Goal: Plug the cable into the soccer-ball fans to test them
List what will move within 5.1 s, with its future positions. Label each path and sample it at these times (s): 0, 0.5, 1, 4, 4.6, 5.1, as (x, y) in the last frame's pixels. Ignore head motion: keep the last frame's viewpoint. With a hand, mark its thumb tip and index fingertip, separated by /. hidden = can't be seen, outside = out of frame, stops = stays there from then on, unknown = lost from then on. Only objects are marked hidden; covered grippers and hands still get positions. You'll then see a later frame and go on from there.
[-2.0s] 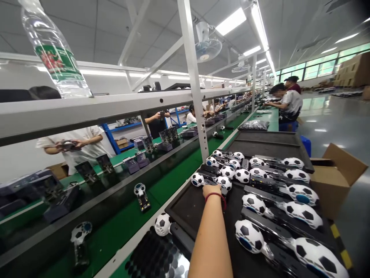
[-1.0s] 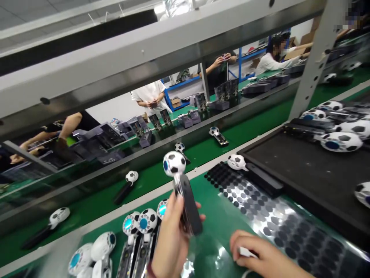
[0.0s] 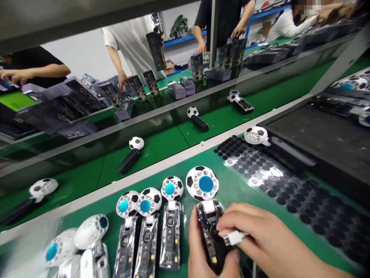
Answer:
soccer-ball handheld fan: hidden hidden (203, 217) (209, 201) (211, 213) (212, 219)
white charging cable: (235, 238) (234, 252) (254, 275) (291, 230) (250, 237) (241, 243)
right hand: (238, 232)/(222, 239) (231, 233)/(215, 238) (234, 269)/(210, 232) (269, 238)/(279, 250) (262, 237)/(239, 251) (247, 234)/(236, 253)

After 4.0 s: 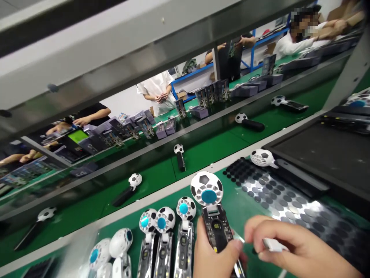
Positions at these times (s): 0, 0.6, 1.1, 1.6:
soccer-ball handheld fan: (214, 220) (219, 235) (220, 240) (220, 242)
white charging cable: (274, 246) (244, 253) (238, 259) (233, 259)
left hand: (241, 240)/(217, 222) (250, 277)/(221, 239) outside/(225, 244) outside/(226, 248)
right hand: (257, 253)/(263, 262) (257, 255)/(232, 263) (244, 252)/(233, 267) (236, 256)/(232, 267)

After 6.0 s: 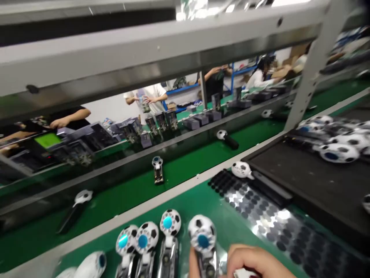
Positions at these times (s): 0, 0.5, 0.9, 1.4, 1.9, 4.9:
soccer-ball handheld fan: hidden (201, 256) (199, 257) (199, 259) (198, 260) (143, 177)
white charging cable: hidden (210, 240) (213, 267) (211, 268) (210, 268) hidden

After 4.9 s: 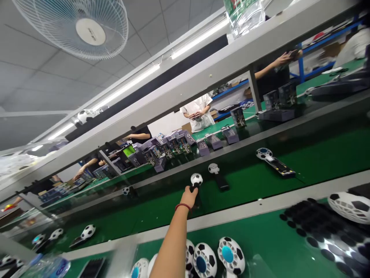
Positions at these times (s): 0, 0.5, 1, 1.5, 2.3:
soccer-ball handheld fan: (195, 188) (215, 225) outside outside outside

